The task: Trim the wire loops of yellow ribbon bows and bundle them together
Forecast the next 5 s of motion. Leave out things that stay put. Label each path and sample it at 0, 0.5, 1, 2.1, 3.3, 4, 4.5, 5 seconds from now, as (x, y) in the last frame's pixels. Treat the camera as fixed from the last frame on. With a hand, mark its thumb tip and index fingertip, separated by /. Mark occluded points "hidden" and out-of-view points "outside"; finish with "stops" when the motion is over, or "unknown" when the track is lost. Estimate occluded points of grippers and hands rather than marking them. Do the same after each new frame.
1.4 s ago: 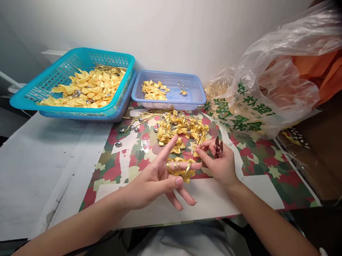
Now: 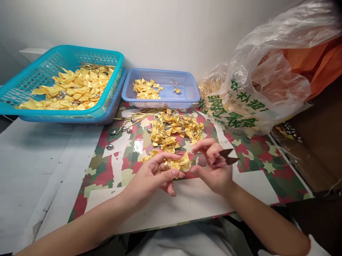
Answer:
pink-handled thread snips: (224, 158) (186, 157) (184, 157) (185, 154) (184, 160) (216, 146) (227, 146) (214, 160)
bundle of yellow ribbon bows: (168, 166) (162, 162) (163, 160) (163, 160) (161, 162) (166, 165) (166, 161) (172, 163)
yellow ribbon bow with wire loop: (184, 163) (175, 154) (174, 153) (173, 153) (169, 155) (180, 161) (192, 161) (187, 168)
left hand: (182, 169)/(180, 161) (177, 163)/(169, 158) (177, 160)/(168, 157) (175, 160)/(167, 156) (173, 160)/(165, 159) (178, 165)/(169, 160) (170, 159)/(165, 150) (178, 176)/(175, 144)
right hand: (196, 167)/(213, 167) (188, 160)/(193, 169) (186, 160)/(192, 171) (188, 155)/(195, 170) (183, 165)/(187, 166) (191, 153)/(209, 159) (199, 151)/(217, 158) (193, 160)/(201, 168)

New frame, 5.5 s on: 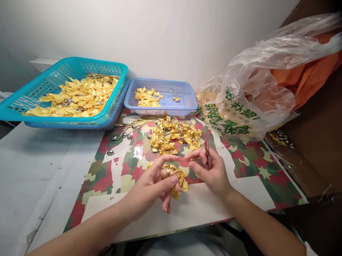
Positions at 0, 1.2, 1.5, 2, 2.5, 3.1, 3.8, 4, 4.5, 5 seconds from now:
pink-handled thread snips: (207, 155) (214, 156) (212, 161) (208, 166) (189, 168) (208, 142) (210, 138) (224, 139) (215, 152) (210, 157)
bundle of yellow ribbon bows: (175, 178) (168, 171) (173, 173) (175, 173) (172, 171) (171, 165) (167, 165) (168, 165) (171, 172) (171, 173)
yellow ribbon bow with wire loop: hidden hidden hidden hidden hidden (197, 147) (199, 149) (201, 149) (187, 175) (184, 181)
left hand: (180, 175)/(181, 161) (174, 168)/(175, 164) (180, 172)/(179, 166) (176, 168)/(178, 164) (185, 181)/(178, 162) (164, 160)/(162, 147) (161, 158)/(164, 148) (164, 162)/(166, 151) (179, 171)/(180, 182) (182, 175)/(175, 190)
right hand: (190, 161)/(206, 167) (188, 163)/(208, 167) (186, 166)/(206, 171) (186, 167)/(192, 172) (187, 166)/(185, 167) (196, 150)/(198, 147) (201, 144)/(206, 146) (209, 139)/(220, 143) (196, 172)/(207, 168) (193, 181)/(206, 173)

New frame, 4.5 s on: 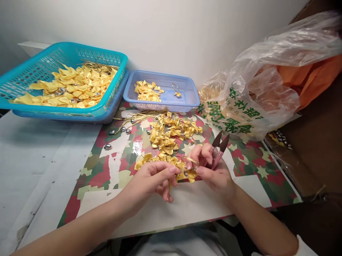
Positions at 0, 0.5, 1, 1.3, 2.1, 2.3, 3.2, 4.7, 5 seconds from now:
pink-handled thread snips: (219, 150) (213, 155) (200, 153) (203, 152) (206, 156) (205, 158) (188, 165) stops
bundle of yellow ribbon bows: (172, 169) (172, 169) (170, 169) (168, 167) (169, 176) (169, 177) (168, 175) stops
yellow ribbon bow with wire loop: (189, 173) (185, 178) (180, 177) (178, 170) (178, 169) (177, 169) (172, 166) (175, 166) (176, 166)
left hand: (180, 168)/(180, 179) (184, 173)/(175, 187) (181, 170)/(175, 183) (179, 169)/(165, 171) (184, 171)/(177, 166) (183, 172)/(177, 168) (176, 167)/(168, 168) (176, 168)/(174, 162) (175, 169)/(175, 160)
right hand: (198, 169)/(209, 165) (194, 179)/(208, 171) (184, 180)/(198, 166) (181, 173)/(199, 164) (181, 170)/(201, 170) (181, 171)/(200, 171) (189, 168)/(193, 173) (193, 168)/(195, 172) (194, 166)/(199, 173)

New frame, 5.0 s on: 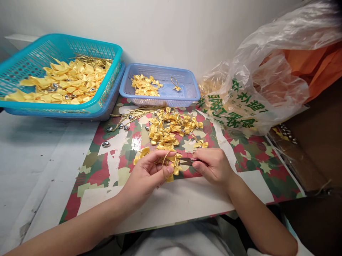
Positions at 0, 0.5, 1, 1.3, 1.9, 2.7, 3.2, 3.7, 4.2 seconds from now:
pink-handled thread snips: (190, 161) (191, 163) (191, 163) (190, 164) (189, 163) (195, 157) (196, 164) (195, 182) (211, 156)
bundle of yellow ribbon bows: (168, 171) (168, 172) (168, 172) (170, 173) (170, 173) (168, 171) (167, 171) (169, 168) (170, 162)
yellow ribbon bow with wire loop: (175, 163) (175, 163) (175, 164) (176, 166) (175, 167) (174, 162) (175, 162) (179, 166) (194, 153)
left hand: (174, 166)/(174, 157) (175, 165)/(174, 157) (176, 166)/(175, 158) (178, 168)/(178, 161) (178, 168)/(179, 160) (176, 164)/(170, 164) (176, 164)/(176, 160) (180, 170)/(180, 162) (171, 164)/(168, 139)
right hand: (193, 163)/(199, 169) (195, 164)/(200, 169) (194, 166)/(199, 171) (193, 166)/(196, 171) (189, 162)/(198, 172) (190, 159)/(203, 167) (183, 176)/(202, 169) (191, 170)/(184, 168) (193, 157)/(193, 157)

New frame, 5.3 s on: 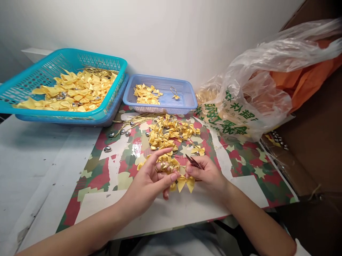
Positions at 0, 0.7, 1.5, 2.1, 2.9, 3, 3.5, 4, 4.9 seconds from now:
pink-handled thread snips: (194, 163) (208, 140) stops
bundle of yellow ribbon bows: (169, 169) (170, 172) (172, 168) (175, 166) (180, 167) (179, 166) stops
left hand: (179, 173)/(171, 150) (173, 165)/(168, 147) (169, 175)/(163, 142) (167, 176)/(167, 143) (173, 204)/(171, 147) (170, 199)/(169, 144) (167, 209)/(170, 146) (162, 203)/(174, 144) (175, 182)/(177, 152)
right hand: (184, 169)/(189, 177) (209, 142)/(211, 138) (184, 162)/(187, 154) (177, 170)/(188, 158) (180, 171)/(192, 163) (183, 166)/(194, 160) (179, 172)/(190, 162) (188, 163)/(197, 152) (184, 168)/(190, 157)

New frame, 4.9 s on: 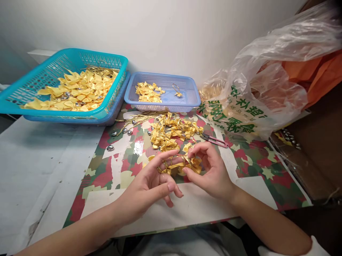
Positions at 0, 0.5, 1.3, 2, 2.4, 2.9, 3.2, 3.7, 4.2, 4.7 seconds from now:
left hand: (176, 182)/(178, 151) (175, 186)/(179, 155) (160, 213)/(175, 146) (161, 214)/(177, 148) (157, 216)/(177, 148) (157, 215)/(178, 150) (161, 212)/(179, 150) (160, 210)/(177, 149) (149, 210)/(181, 149) (136, 181)/(181, 151)
right hand: (186, 168)/(192, 157) (180, 170)/(189, 156) (179, 172)/(191, 162) (174, 177)/(188, 163) (176, 175)/(187, 163) (176, 175)/(187, 164) (176, 173)/(187, 162) (174, 175)/(186, 161) (174, 177)/(186, 161) (174, 178)/(189, 163)

